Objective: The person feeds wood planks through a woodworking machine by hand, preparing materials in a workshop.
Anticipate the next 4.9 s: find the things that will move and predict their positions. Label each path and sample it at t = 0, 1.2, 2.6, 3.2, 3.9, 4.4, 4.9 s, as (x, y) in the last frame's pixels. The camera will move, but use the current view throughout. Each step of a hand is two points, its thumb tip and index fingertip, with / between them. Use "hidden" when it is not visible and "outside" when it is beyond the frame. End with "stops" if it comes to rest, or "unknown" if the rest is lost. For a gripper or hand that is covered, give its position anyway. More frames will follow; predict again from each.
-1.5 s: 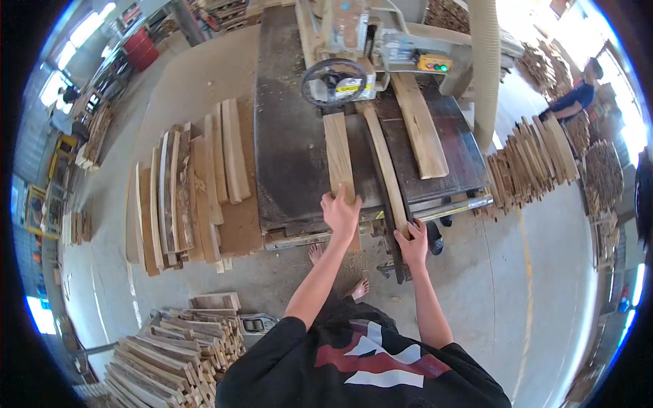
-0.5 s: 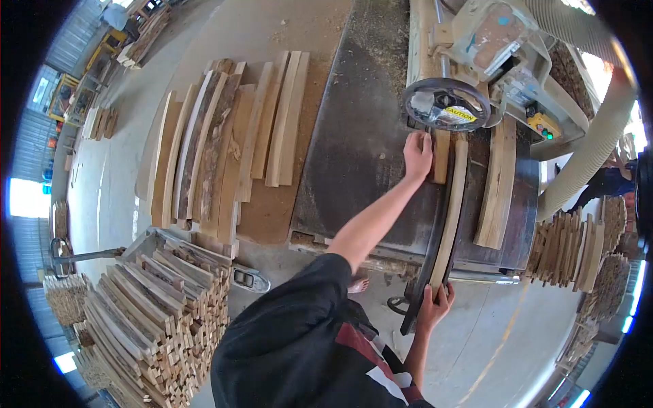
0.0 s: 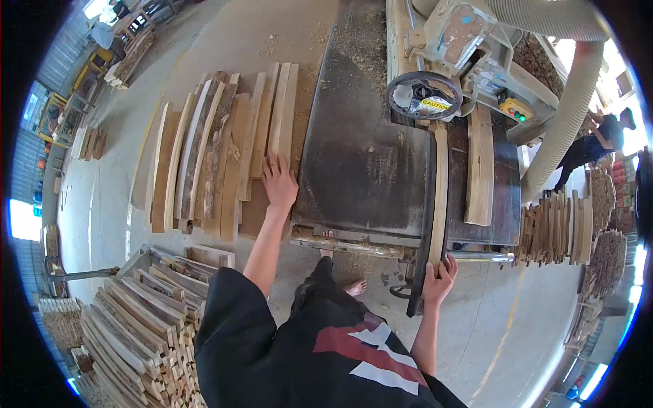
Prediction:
long curved pale wood strip: (440, 199) (391, 194) (365, 162) (383, 176) stops
light wooden slat: (289, 117) (324, 158) (349, 174) (337, 182) (344, 140) (339, 106) outside
pale narrow wooden slat: (278, 117) (284, 161) (335, 168) (325, 179) (324, 122) (326, 103) outside
tan wooden slat: (264, 120) (264, 120) (264, 120) (264, 120) (264, 120) (264, 120) (270, 102)
left hand: (294, 171)/(279, 153) (329, 219)/(309, 198) (337, 231)/(315, 212) (328, 239)/(316, 219) (323, 183)/(319, 169) (270, 135)/(272, 135) (256, 130)/(256, 128)
right hand: (431, 266)/(439, 260) (387, 266)/(395, 260) (350, 201)/(360, 182) (337, 243)/(343, 230) (344, 189)/(355, 178) (326, 171)/(335, 157) outside

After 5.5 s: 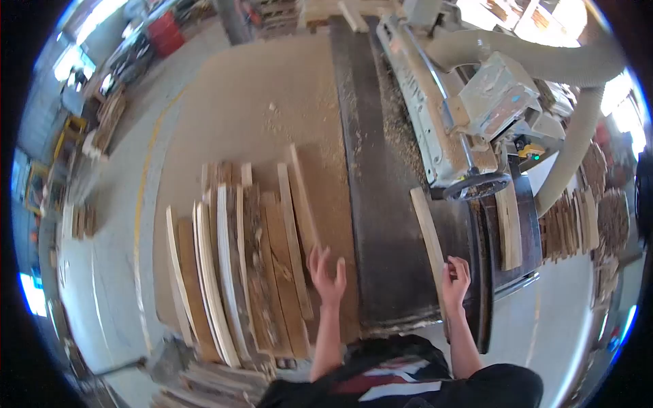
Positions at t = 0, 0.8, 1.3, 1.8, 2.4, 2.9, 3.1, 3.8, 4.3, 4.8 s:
long curved pale wood strip: (433, 255) (480, 273) (487, 277) (476, 271) (481, 270) (486, 267) (487, 271) (480, 282) stops
tan wooden slat: (306, 204) (380, 275) (469, 269) (464, 230) (472, 221) hidden hidden hidden hidden hidden
straight light-brown wooden slat: (294, 241) (294, 241) (294, 241) (294, 241) (294, 241) (292, 231) (308, 234) (419, 276) (448, 253) (450, 229)
left hand: (342, 260)/(331, 250) (414, 310)/(402, 302) (470, 301)/(463, 297) (460, 238)/(455, 236) (443, 237)/(441, 235) (319, 300)/(302, 289) (346, 301)/(342, 288) (455, 327)/(442, 302) (471, 292)/(471, 275) (471, 242)/(469, 226)
right hand: (446, 266)/(447, 260) (496, 329)/(507, 318) (501, 330)/(510, 321) (499, 314)/(507, 306) (495, 314)/(505, 306) (491, 310)/(499, 303) (491, 311)/(498, 304) (452, 344)/(456, 330) (468, 325)/(456, 330) (467, 279)/(459, 287)

